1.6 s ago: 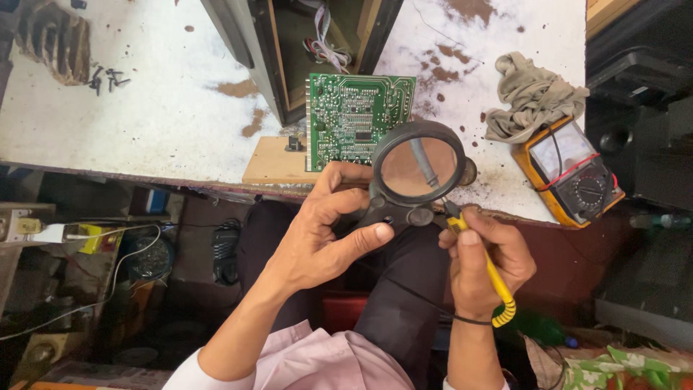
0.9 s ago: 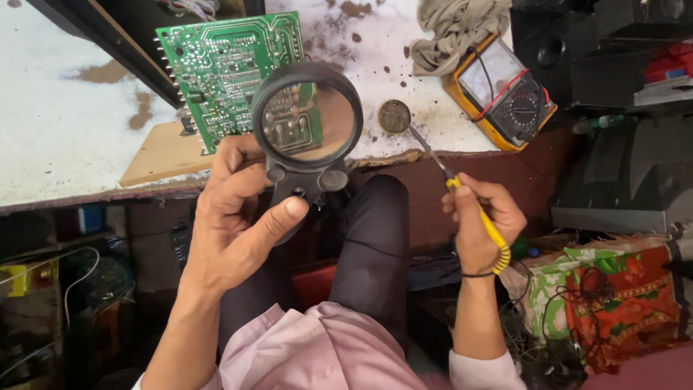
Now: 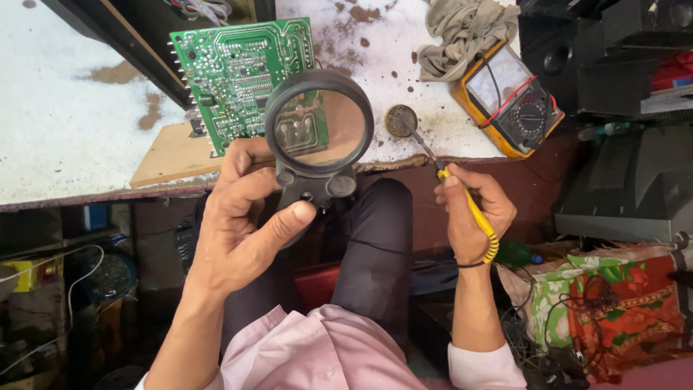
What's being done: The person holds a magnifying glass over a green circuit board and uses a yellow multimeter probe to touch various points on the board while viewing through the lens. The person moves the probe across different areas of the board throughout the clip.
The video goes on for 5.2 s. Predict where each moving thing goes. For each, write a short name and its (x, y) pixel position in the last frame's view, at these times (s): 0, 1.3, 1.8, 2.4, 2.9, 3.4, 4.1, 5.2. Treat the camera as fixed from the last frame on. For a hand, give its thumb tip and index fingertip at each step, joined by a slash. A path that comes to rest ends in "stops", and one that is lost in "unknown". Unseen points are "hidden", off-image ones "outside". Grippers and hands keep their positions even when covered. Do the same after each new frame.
black magnifying glass: (316, 141) (336, 142) (337, 142) (335, 144) (333, 147) (334, 146) (337, 149) (339, 154)
yellow-handled soldering iron: (449, 182) (410, 178) (408, 178) (420, 181) (410, 184) (405, 178) (428, 187) (409, 186)
left hand: (310, 210)/(303, 185) (322, 212)/(313, 185) (324, 210)/(311, 187) (321, 214)/(312, 187) (319, 215)/(312, 188) (320, 214)/(310, 192) (321, 216)/(316, 186) (319, 220)/(316, 195)
right hand: (452, 178)/(452, 169) (425, 181)/(419, 168) (422, 182)/(419, 169) (436, 183)/(431, 172) (425, 186)/(421, 173) (419, 181)/(417, 168) (444, 190)/(437, 181) (422, 187)/(420, 178)

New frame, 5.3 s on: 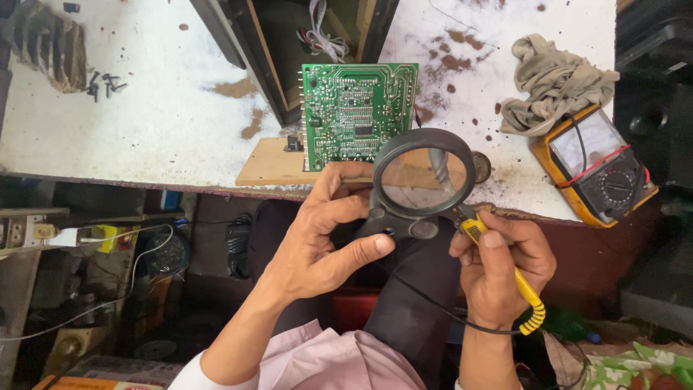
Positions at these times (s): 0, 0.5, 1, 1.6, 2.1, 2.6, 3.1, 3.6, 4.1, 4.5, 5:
black magnifying glass: (418, 187) (418, 187) (418, 186) (420, 190) (420, 190) (421, 190) (420, 190) (418, 193) (402, 192) (407, 189) (413, 195)
yellow-handled soldering iron: (474, 230) (478, 230) (477, 230) (478, 233) (482, 234) (482, 234) (478, 230) (502, 236) (495, 240) (495, 238) (499, 243)
left hand: (390, 246)/(388, 222) (389, 246)/(392, 219) (391, 247)/(391, 220) (392, 249)/(392, 222) (392, 250)/(392, 222) (391, 249)/(392, 222) (391, 248)/(391, 221) (388, 253)/(386, 224) (379, 250)/(375, 220) (380, 247)/(370, 225) (384, 253)/(377, 227)
right hand: (490, 233)/(487, 223) (495, 233)/(488, 225) (496, 233)/(489, 225) (497, 237)/(490, 227) (501, 238)/(494, 229) (500, 236)/(493, 226) (497, 232)/(491, 222) (527, 242)/(511, 234) (517, 247)/(505, 235) (516, 246)/(504, 235) (521, 251)/(509, 241)

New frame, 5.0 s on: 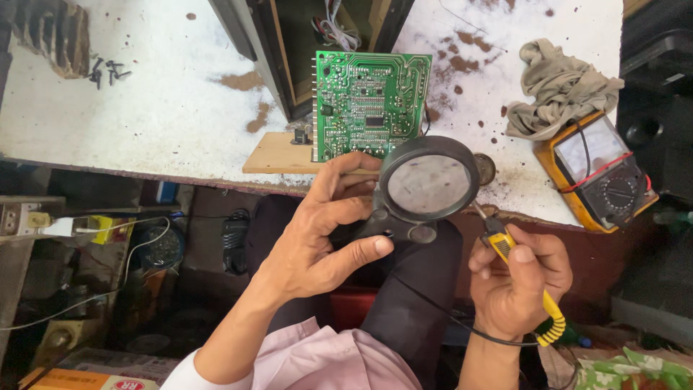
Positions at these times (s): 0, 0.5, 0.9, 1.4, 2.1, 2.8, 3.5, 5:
black magnifying glass: (420, 193) (420, 196) (419, 196) (416, 195) (370, 163) (361, 160) (362, 155) (366, 134)
yellow-handled soldering iron: (501, 244) (503, 247) (505, 244) (507, 242) (511, 235) (514, 236) stops
left hand: (389, 250)/(383, 223) (389, 254)/(376, 231) (388, 254)/(373, 233) (385, 251)/(368, 230) (350, 228)/(329, 208) (342, 226)/(321, 208) (343, 223)/(326, 204) (349, 203)/(330, 195)
right hand: (523, 252)/(511, 242) (524, 257)/(515, 245) (528, 256)/(516, 242) (531, 254)/(518, 240) (535, 246)/(522, 237) (537, 251)/(525, 240) (541, 247)/(525, 238) (540, 243)/(525, 232)

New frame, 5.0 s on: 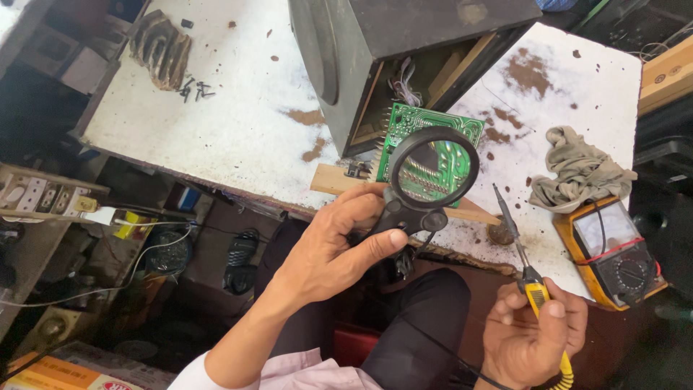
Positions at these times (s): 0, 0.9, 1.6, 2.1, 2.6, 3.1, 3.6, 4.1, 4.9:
black magnifying glass: (426, 182) (431, 184) (403, 181) (424, 189) (433, 185) (439, 192) stops
yellow-handled soldering iron: (536, 294) (549, 309) (543, 322) (538, 297) (582, 318) (513, 258) (499, 239) stops
left hand: (402, 239)/(382, 229) (408, 236)/(382, 231) (387, 245)/(387, 215) (398, 251)/(400, 235) (410, 239)/(375, 237) (411, 245)/(390, 238) (412, 246)/(396, 236) (413, 246)/(395, 238) (411, 245)/(385, 239)
right hand: (559, 308)/(544, 296) (574, 324)/(554, 312) (560, 329)/(555, 319) (555, 299)/(548, 298) (602, 332)/(588, 327) (533, 268)/(525, 256) (516, 249)/(514, 236) (515, 249)/(510, 240) (515, 252)/(510, 243)

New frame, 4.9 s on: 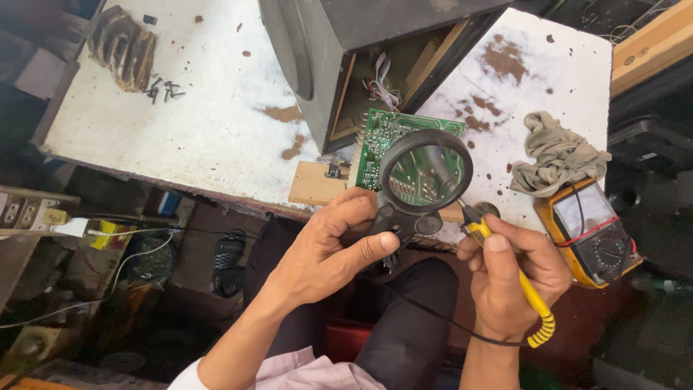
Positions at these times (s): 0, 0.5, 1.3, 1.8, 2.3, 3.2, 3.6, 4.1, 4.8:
black magnifying glass: (419, 186) (417, 187) (416, 186) (415, 185) (420, 190) (416, 182) (400, 170) (403, 168) (400, 173)
yellow-handled soldering iron: (480, 231) (474, 226) (473, 224) (473, 225) (500, 248) stops
left hand: (393, 240)/(368, 237) (392, 242)/(367, 238) (390, 241)/(361, 239) (389, 241)/(363, 239) (393, 243)/(375, 235) (391, 238)/(366, 238) (379, 225)/(354, 227) (381, 225)/(351, 229) (380, 229)/(349, 231)
right hand: (496, 240)/(492, 231) (489, 235)/(487, 222) (489, 234)/(488, 219) (489, 235)/(487, 222) (521, 258)/(511, 246) stops

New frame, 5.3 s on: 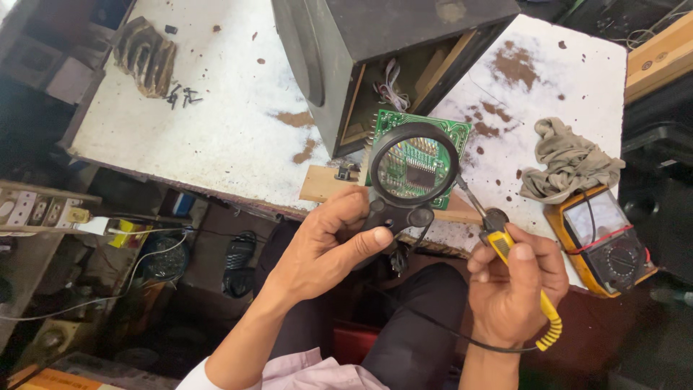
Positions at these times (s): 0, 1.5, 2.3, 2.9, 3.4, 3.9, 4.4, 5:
black magnifying glass: (408, 179) (376, 171) (387, 172) (418, 173) stops
yellow-handled soldering iron: (501, 243) (529, 294) (530, 290) (508, 231) (486, 210) (484, 209) stops
left hand: (387, 234)/(358, 235) (363, 236)/(366, 202) (373, 238)/(380, 208) (396, 228)/(375, 229) (397, 228)/(387, 227) (395, 228)/(383, 230) (395, 228)/(378, 230) (395, 227)/(377, 227)
right hand: (524, 250)/(511, 239) (536, 291)/(534, 285) (542, 288)/(539, 282) (533, 234)/(520, 226) (509, 212)/(499, 206) (507, 210)/(495, 205) (504, 209)/(492, 204) (505, 206)/(494, 199)

